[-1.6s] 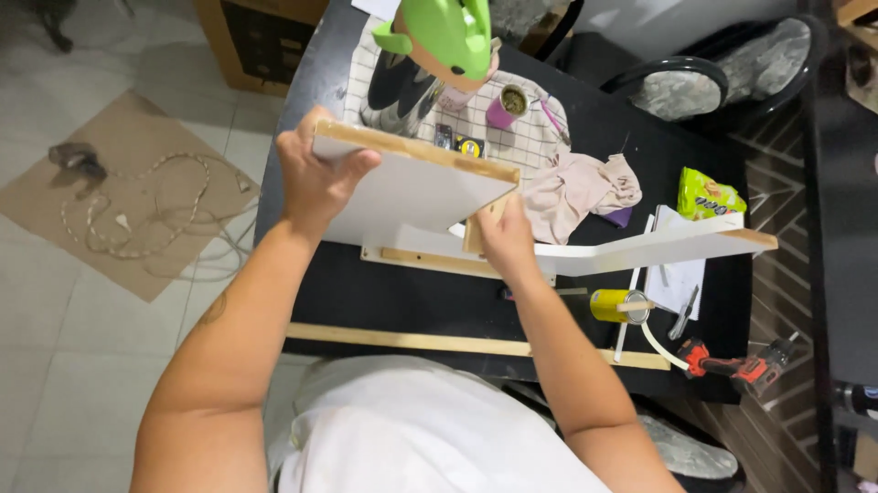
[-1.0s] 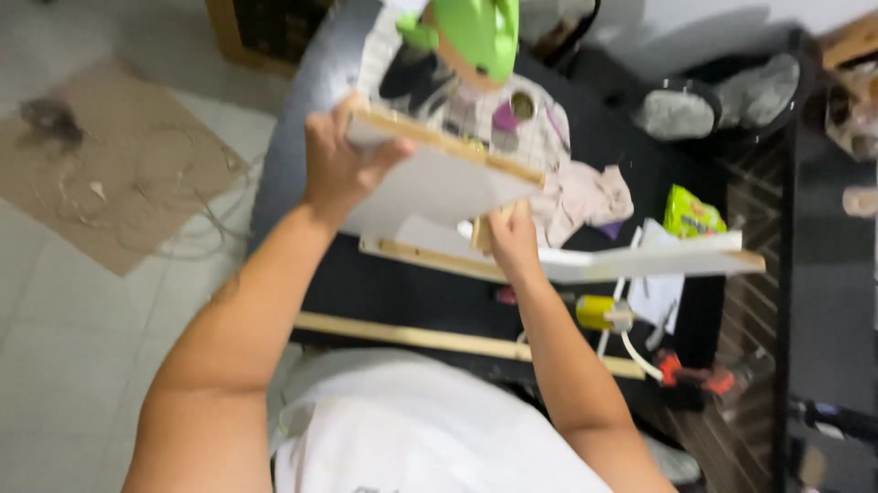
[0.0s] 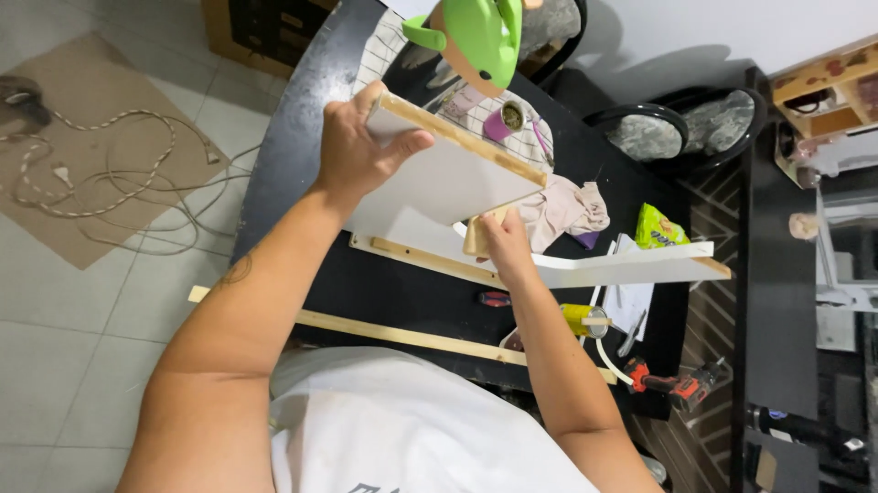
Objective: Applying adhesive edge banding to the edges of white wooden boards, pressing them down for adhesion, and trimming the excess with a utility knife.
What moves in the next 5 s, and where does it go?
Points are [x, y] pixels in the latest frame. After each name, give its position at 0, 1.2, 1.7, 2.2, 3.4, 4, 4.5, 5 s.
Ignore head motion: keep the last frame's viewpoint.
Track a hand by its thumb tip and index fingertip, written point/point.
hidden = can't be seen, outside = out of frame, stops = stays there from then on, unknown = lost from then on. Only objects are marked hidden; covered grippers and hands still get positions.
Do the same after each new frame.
small wooden block: [476, 236] [460, 241] [509, 247] [512, 303] [425, 304] [438, 298] [450, 293] [450, 293]
utility knife: [632, 333] [632, 333] [632, 333] [632, 333] [649, 326] [645, 330] [634, 321] [574, 283]
left hand: [431, 141]/[387, 132] [427, 143]/[387, 134] [389, 129]/[352, 105] [256, 136]/[253, 122] [409, 312]/[398, 295] [446, 318]/[438, 303] [609, 335]/[604, 301] [545, 304]/[544, 293]
right hand: [485, 214]/[489, 210] [465, 220]/[472, 209] [503, 259]/[516, 254] [514, 307]/[527, 303] [610, 336]/[630, 342] [613, 337]/[618, 343] [584, 321]/[585, 301] [551, 321]/[559, 302]

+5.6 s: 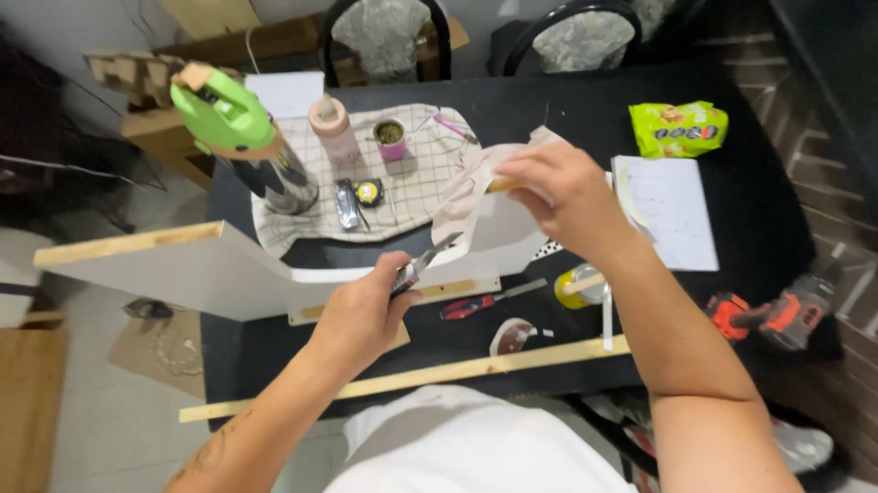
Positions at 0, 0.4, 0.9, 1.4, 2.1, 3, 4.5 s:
utility knife: [418, 266] [503, 213] [505, 208] [503, 200] [505, 197] [505, 193] [494, 188]
left hand: [416, 295]/[404, 269] [436, 258]/[444, 221] [440, 249]/[447, 211] [438, 241]/[451, 205] [432, 234]/[448, 203] [434, 230]/[449, 200] [432, 223]/[449, 191]
right hand: [508, 188]/[496, 171] [484, 183]/[479, 182] [484, 181]/[476, 180] [478, 223]/[497, 178] [470, 214]/[499, 185] [469, 215]/[495, 185] [475, 208]/[506, 164]

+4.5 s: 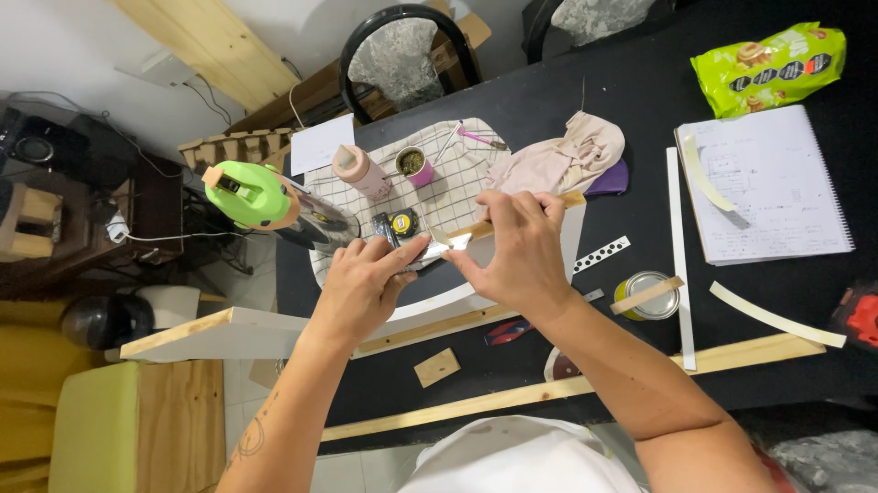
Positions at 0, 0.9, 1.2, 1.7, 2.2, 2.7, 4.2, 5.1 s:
utility knife: [425, 255] [423, 238] [406, 214] [431, 219] [439, 329] [337, 363] [231, 308] [222, 313]
left hand: [415, 272]/[427, 237] [420, 248]/[429, 216] [423, 223]/[421, 189] [457, 229]/[451, 214] [452, 340]/[448, 324] [351, 374]/[351, 370] [218, 322]/[231, 294] [213, 329]/[220, 300]
right hand: [450, 254]/[472, 204] [453, 253]/[487, 217] [449, 256]/[481, 207] [464, 248]/[458, 237] [423, 259]/[423, 239] [320, 348]/[314, 345] [269, 316]/[252, 276] [274, 311]/[263, 278]

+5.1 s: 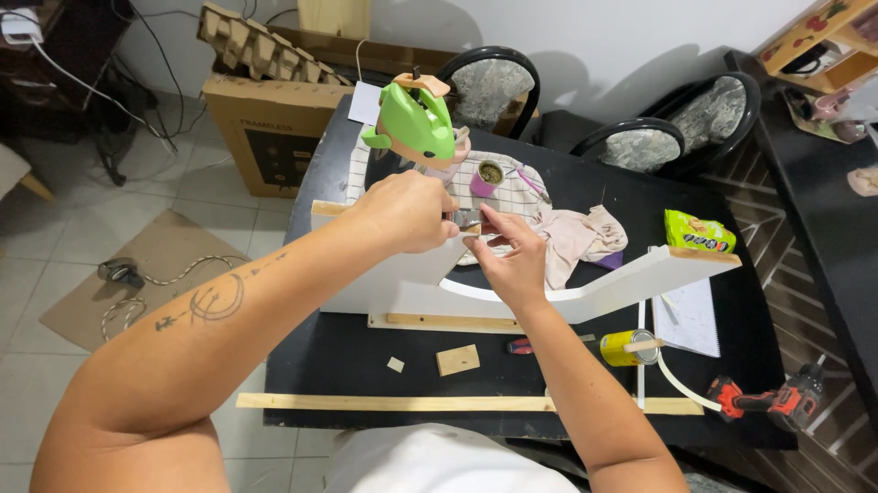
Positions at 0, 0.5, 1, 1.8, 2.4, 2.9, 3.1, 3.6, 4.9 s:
utility knife: [462, 218] [462, 220] [464, 226] [448, 240] [443, 259] [397, 229] [384, 277] [395, 362] [450, 354]
left hand: [456, 228]/[451, 204] [456, 230]/[451, 211] [454, 232]/[448, 210] [462, 230]/[461, 220] [456, 239]/[461, 225] [383, 242]/[393, 223] [363, 295]/[368, 291] [374, 390]/[365, 372] [468, 374]/[469, 355]
right hand: [464, 240]/[483, 205] [465, 240]/[483, 208] [466, 240]/[482, 213] [472, 235]/[487, 214] [482, 232]/[489, 211] [478, 238]/[483, 234] [501, 248]/[491, 247] [490, 309]/[488, 310] [634, 362]/[642, 347]

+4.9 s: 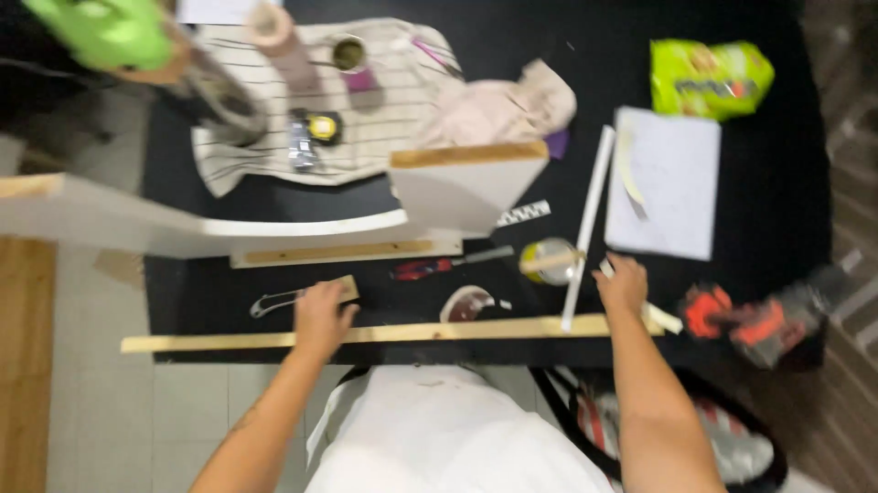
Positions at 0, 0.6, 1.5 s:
utility knife: [277, 301] [180, 385] [180, 385]
curved white edge banding strip: [650, 310] [547, 306] [446, 279]
left hand: [353, 309]/[347, 290] [501, 338]/[503, 275] [408, 261]/[405, 227]
right hand: [596, 273]/[610, 254] [581, 298]/[602, 274] [542, 264]/[566, 234]

